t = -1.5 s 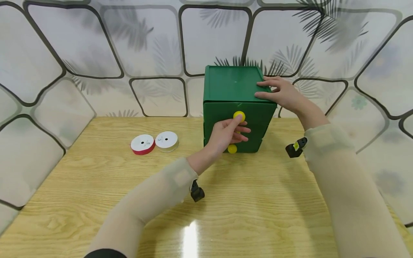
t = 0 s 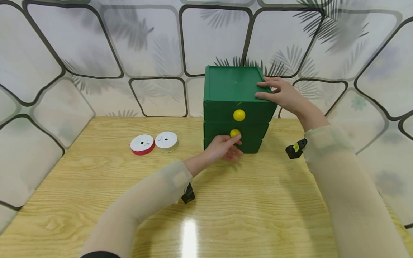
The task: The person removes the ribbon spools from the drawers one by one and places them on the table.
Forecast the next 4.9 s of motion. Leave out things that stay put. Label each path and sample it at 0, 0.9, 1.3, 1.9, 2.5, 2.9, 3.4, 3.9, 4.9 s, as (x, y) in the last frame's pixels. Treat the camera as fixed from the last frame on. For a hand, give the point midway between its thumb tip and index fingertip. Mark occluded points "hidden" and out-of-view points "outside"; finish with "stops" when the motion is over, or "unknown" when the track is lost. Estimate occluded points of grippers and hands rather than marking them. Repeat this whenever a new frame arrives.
green middle drawer with yellow knob: (236, 132) (236, 132) (236, 138) (238, 148) (239, 158) (240, 162) (240, 165) stops
left hand: (241, 140) (241, 139) (241, 145) (245, 158) (245, 169) (245, 173) (246, 177) (246, 180) (229, 151)

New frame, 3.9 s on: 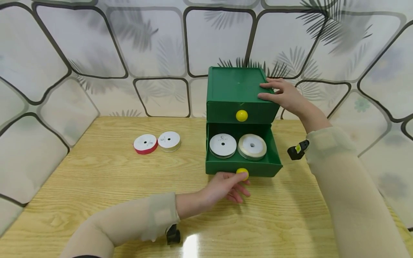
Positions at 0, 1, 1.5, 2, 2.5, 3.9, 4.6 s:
left hand: (248, 180) (232, 151) (230, 139) (229, 145) (227, 148) (232, 148) (233, 146)

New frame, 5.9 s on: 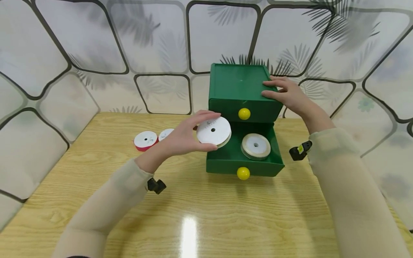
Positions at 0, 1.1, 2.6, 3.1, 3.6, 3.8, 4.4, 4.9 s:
thin white ribbon spool: (214, 132) (183, 128) (195, 140) stops
left hand: (219, 132) (188, 128) (198, 139) (194, 132) (195, 132) (199, 133) (220, 134) (244, 141)

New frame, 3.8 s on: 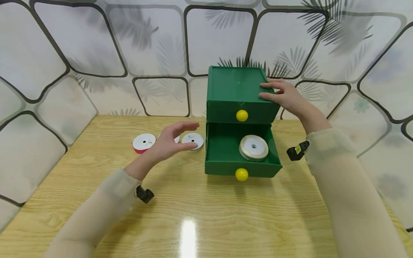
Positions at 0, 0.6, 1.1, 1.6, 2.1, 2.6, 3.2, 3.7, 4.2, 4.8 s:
cream ribbon spool: (254, 148) (254, 148) (254, 148) (254, 148) (254, 147) (254, 149) (254, 149) (256, 148) (254, 146) (244, 141)
left hand: (197, 135) (218, 136) (242, 142) (254, 145) (257, 145) (254, 148) (254, 149) (256, 147) (255, 145) (245, 141)

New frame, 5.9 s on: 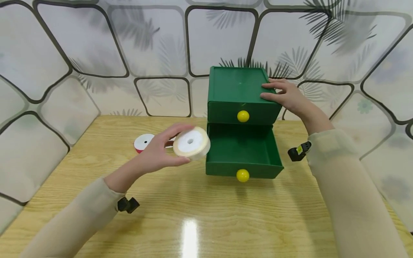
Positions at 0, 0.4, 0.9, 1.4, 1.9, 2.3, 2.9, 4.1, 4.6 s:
cream ribbon spool: (192, 143) (174, 148) (147, 153) (133, 159) (135, 162) (137, 166) stops
left hand: (192, 142) (174, 148) (149, 151) (135, 157) (136, 161) (138, 164) (138, 165) (185, 172) (210, 185)

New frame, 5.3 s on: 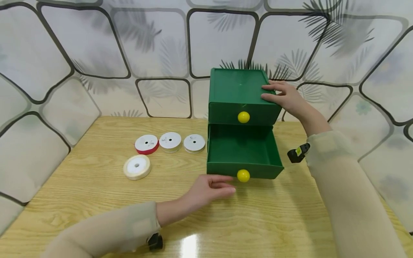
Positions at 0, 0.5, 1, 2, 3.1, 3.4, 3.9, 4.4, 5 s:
green middle drawer with yellow knob: (244, 170) (244, 170) (244, 169) (242, 154) (240, 137) (240, 135) stops
left hand: (233, 184) (244, 181) (247, 177) (244, 161) (242, 141) (242, 139) (242, 137) (242, 137) (239, 153)

